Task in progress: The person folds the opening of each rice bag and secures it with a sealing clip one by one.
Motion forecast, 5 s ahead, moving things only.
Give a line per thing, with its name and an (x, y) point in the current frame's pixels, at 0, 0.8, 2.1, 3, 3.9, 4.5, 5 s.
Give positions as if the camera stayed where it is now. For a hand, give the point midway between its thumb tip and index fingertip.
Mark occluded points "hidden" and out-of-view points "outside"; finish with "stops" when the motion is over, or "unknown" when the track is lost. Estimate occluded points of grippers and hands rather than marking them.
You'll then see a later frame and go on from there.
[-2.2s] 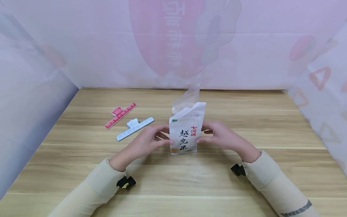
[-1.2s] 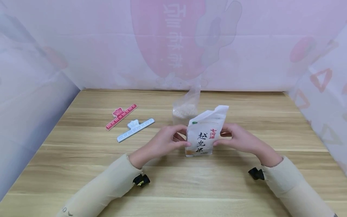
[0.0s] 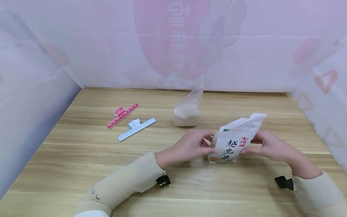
left hand: (213, 145) (225, 121) (227, 124) (224, 125) (219, 126) stops
right hand: (234, 145) (242, 112) (235, 122) stops

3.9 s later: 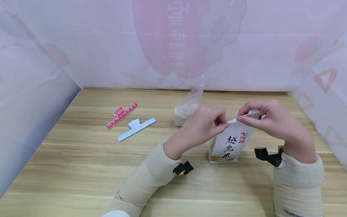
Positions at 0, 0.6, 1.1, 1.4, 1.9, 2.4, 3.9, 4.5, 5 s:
left hand: (220, 126) (217, 126) (219, 127) (226, 125) (227, 126) (227, 125) (220, 131) stops
right hand: (234, 120) (235, 120) (234, 120) (234, 120) (234, 121) (233, 121) (229, 124) (228, 127) (237, 124)

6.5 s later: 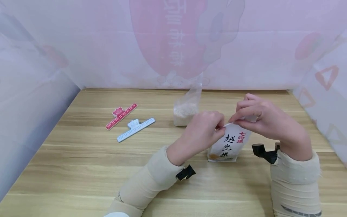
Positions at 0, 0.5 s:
left hand: (215, 129) (204, 129)

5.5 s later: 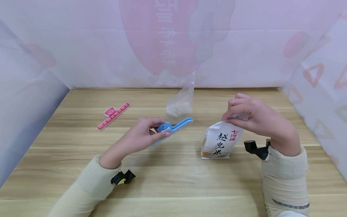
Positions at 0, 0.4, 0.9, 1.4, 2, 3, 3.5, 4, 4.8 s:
blue sealing clip: (170, 129) (181, 132) (190, 132) (192, 133) (195, 133) (198, 132) (200, 131) (205, 129) (212, 126)
left hand: (166, 133) (177, 135) (185, 136) (188, 135) (191, 136) (193, 135) (196, 134) (200, 131) (208, 128)
right hand: (221, 123) (221, 123) (221, 123) (221, 123) (220, 123) (234, 127) stops

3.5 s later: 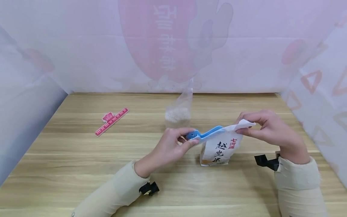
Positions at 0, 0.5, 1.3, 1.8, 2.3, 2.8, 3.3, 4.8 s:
white printed rice bag: (220, 148) (221, 148) (220, 148) (220, 149) (220, 149) (221, 149) (222, 147) (227, 136)
blue sealing clip: (199, 137) (204, 135) (211, 133) (218, 130) (223, 129) (225, 128) (226, 126) (231, 118)
left hand: (195, 140) (199, 138) (206, 134) (213, 131) (217, 130) (217, 130) (207, 133) (207, 144)
right hand: (232, 133) (232, 134) (232, 134) (231, 135) (232, 135) (232, 138) (223, 147) (223, 143)

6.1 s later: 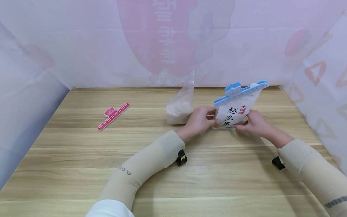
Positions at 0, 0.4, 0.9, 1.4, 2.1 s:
left hand: (213, 115) (213, 115) (213, 116) (212, 117) (203, 128)
right hand: (228, 118) (228, 117) (229, 120) (230, 121) (241, 128)

